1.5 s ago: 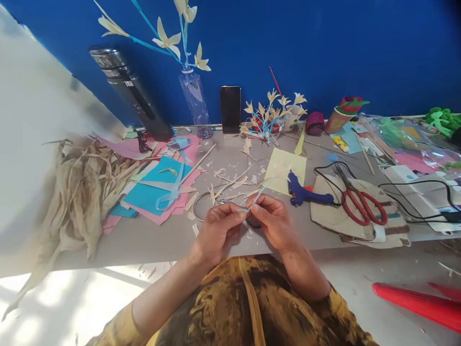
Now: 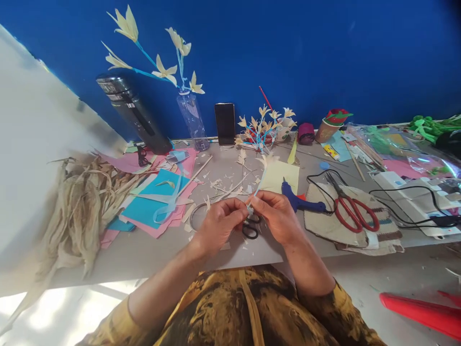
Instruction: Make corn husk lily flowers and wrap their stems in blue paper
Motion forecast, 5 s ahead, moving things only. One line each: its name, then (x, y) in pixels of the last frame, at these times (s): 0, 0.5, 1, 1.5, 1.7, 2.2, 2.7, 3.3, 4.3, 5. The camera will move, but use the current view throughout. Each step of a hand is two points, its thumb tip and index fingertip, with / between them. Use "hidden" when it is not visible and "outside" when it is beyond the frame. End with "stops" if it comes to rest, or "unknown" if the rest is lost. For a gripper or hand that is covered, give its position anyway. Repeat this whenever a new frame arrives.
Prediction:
corn husk lily with pale blue stem: (259, 183) (255, 166) (237, 160) (233, 162) (227, 171) (220, 176) (216, 172) (226, 171) (259, 166) (253, 167)
blue hot glue gun: (297, 201) (297, 201) (297, 201) (297, 201) (297, 201) (297, 201) (297, 201) (291, 198) (330, 182) (300, 206)
left hand: (251, 212)/(246, 218) (250, 202)/(247, 206) (246, 188)/(241, 193) (246, 189)/(242, 193) (246, 191)/(243, 197) (242, 189)/(236, 195) (237, 189)/(232, 194) (243, 186)/(236, 190) (277, 185)/(264, 186) (272, 180)/(263, 182)
right hand: (251, 200)/(250, 210) (256, 186)/(253, 199) (245, 196)/(245, 198) (245, 191)/(244, 192) (249, 192)/(246, 195) (249, 196)/(246, 201) (267, 194)/(263, 198) (299, 205)/(291, 195) (327, 196)/(323, 184) (299, 219)/(295, 212)

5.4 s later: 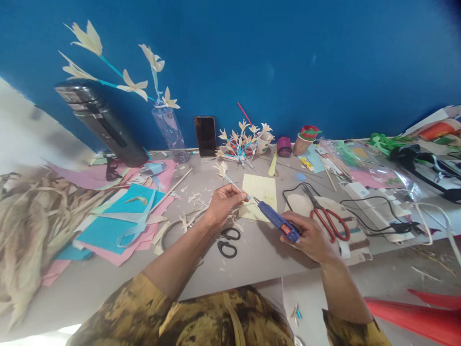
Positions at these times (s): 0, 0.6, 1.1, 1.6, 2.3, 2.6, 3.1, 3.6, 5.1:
blue hot glue gun: (278, 222) (275, 221) (280, 217) (275, 218) (290, 228) stops
left hand: (248, 195)/(241, 197) (248, 195)/(242, 196) (243, 190)/(236, 192) (243, 194)/(238, 194) (253, 202)/(248, 204) (253, 204)/(247, 206) (249, 200)/(243, 204) (245, 200)/(238, 206) (246, 193)/(239, 205)
right hand: (278, 235)/(274, 225) (275, 235)/(273, 226) (282, 225)/(276, 216) (282, 227)/(274, 215) (259, 208)/(255, 211) (258, 211)/(257, 217) (257, 210)/(252, 215) (252, 212)/(247, 216) (254, 209)/(248, 212)

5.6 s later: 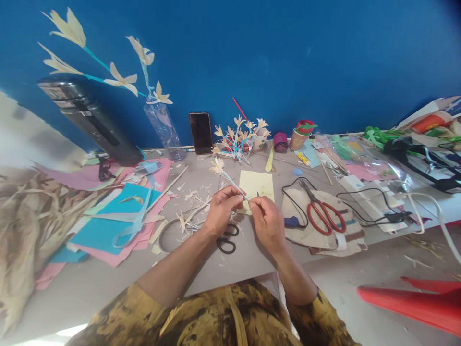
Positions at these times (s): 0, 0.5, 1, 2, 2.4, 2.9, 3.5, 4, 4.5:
corn husk lily with pale blue stem: (229, 179) (230, 179) (229, 182) (209, 160) (202, 160) (211, 159) (208, 161) (206, 165) (204, 161)
left hand: (243, 197)/(245, 197) (246, 196)/(242, 203) (246, 196)/(239, 205) (212, 189)/(211, 192) (208, 189)/(208, 193) (212, 192)/(213, 196) (215, 194)/(215, 198) (216, 196)/(213, 203) (202, 188)/(203, 191)
right hand: (254, 203)/(249, 208) (253, 204)/(248, 210) (251, 205)/(246, 210) (209, 185)/(208, 186) (209, 187)/(207, 189) (211, 182)/(211, 186) (206, 188)/(209, 193) (208, 191)/(208, 198) (206, 190)/(207, 198)

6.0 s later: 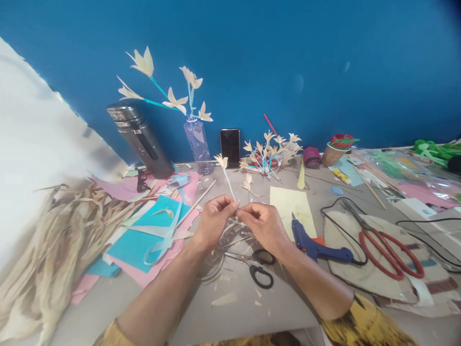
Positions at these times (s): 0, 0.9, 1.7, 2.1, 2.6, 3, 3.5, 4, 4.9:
corn husk lily with pale blue stem: (228, 182) (225, 177) (239, 175) (235, 176) (229, 179) (220, 172) (228, 177) (239, 179) (229, 187)
pale blue paper strip: (170, 232) (170, 232) (170, 232) (170, 232) (170, 232) (170, 232) (170, 232) (170, 232) (176, 215)
left hand: (242, 203)/(236, 212) (241, 205)/(239, 209) (235, 200)/(236, 211) (242, 205)/(238, 208) (237, 204)/(235, 207) (227, 197)/(225, 201) (229, 198)/(223, 195) (237, 202)/(230, 201) (187, 200)/(193, 199)
right hand: (238, 213)/(240, 222) (238, 210)/(237, 218) (239, 207)/(237, 210) (238, 210)/(237, 214) (239, 217)/(235, 216) (242, 215)/(238, 225) (243, 213)/(242, 220) (246, 204)/(246, 218) (242, 223)/(241, 228)

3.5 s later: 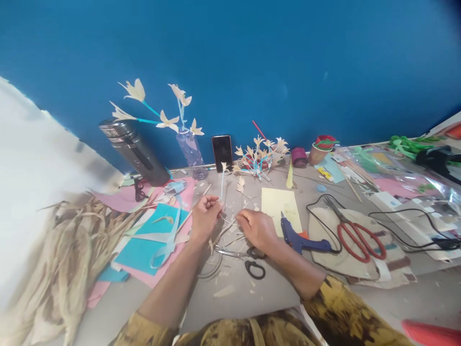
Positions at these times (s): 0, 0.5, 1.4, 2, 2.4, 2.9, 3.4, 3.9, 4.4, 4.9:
corn husk lily with pale blue stem: (223, 184) (232, 186) (224, 194) stops
black-handled scissors: (247, 259) (247, 259) (247, 259) (246, 260) (249, 265) (238, 229) (334, 297) (218, 221) (213, 231) (214, 234)
pale blue paper strip: (171, 237) (171, 237) (176, 222) (179, 212) (168, 229) (184, 221) (177, 220) (187, 226) (192, 231) (193, 233)
left hand: (224, 203)/(218, 200) (231, 207)/(225, 206) (186, 208)/(191, 206) (178, 231)/(176, 234) (170, 220)/(166, 224) (176, 214)/(179, 206) (173, 216)/(168, 214) (189, 223)/(182, 226) (184, 219)/(178, 219) (177, 216)/(175, 216)
right hand: (238, 215)/(237, 221) (240, 208)/(241, 220) (237, 224)/(236, 228) (260, 258)/(260, 262) (262, 267)/(262, 264) (237, 251)/(236, 242) (355, 303)/(310, 307) (204, 240)/(209, 224) (204, 248)/(210, 239) (207, 251)/(213, 244)

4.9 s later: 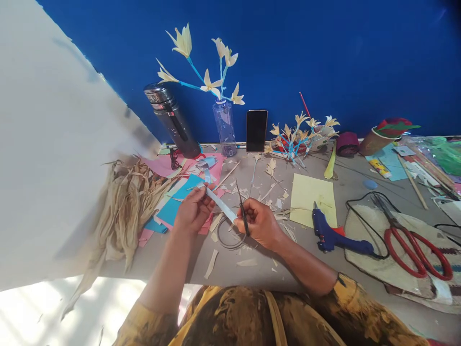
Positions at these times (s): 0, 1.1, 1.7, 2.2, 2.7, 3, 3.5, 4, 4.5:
black-handled scissors: (242, 210) (236, 233) (231, 235) (228, 232) (227, 231) (227, 231) (229, 230) (228, 226) (240, 208)
pale blue paper strip: (222, 205) (191, 213) (201, 212) (211, 204) (212, 205) (211, 206) (209, 205) (210, 204) (195, 208)
left hand: (207, 187)/(205, 186) (196, 226)/(197, 209) (198, 225)/(204, 206) (204, 226)/(211, 198) (205, 226)/(216, 198) (207, 230)/(219, 199) (211, 219)/(206, 221) (213, 220)/(206, 221) (189, 214)/(178, 181)
right hand: (235, 223)/(240, 218) (229, 249)/(237, 244) (229, 249)/(235, 252) (228, 248)/(233, 251) (230, 247)/(234, 252) (231, 248)/(236, 253) (236, 244)/(232, 249) (231, 233)/(230, 246) (232, 219)/(240, 217)

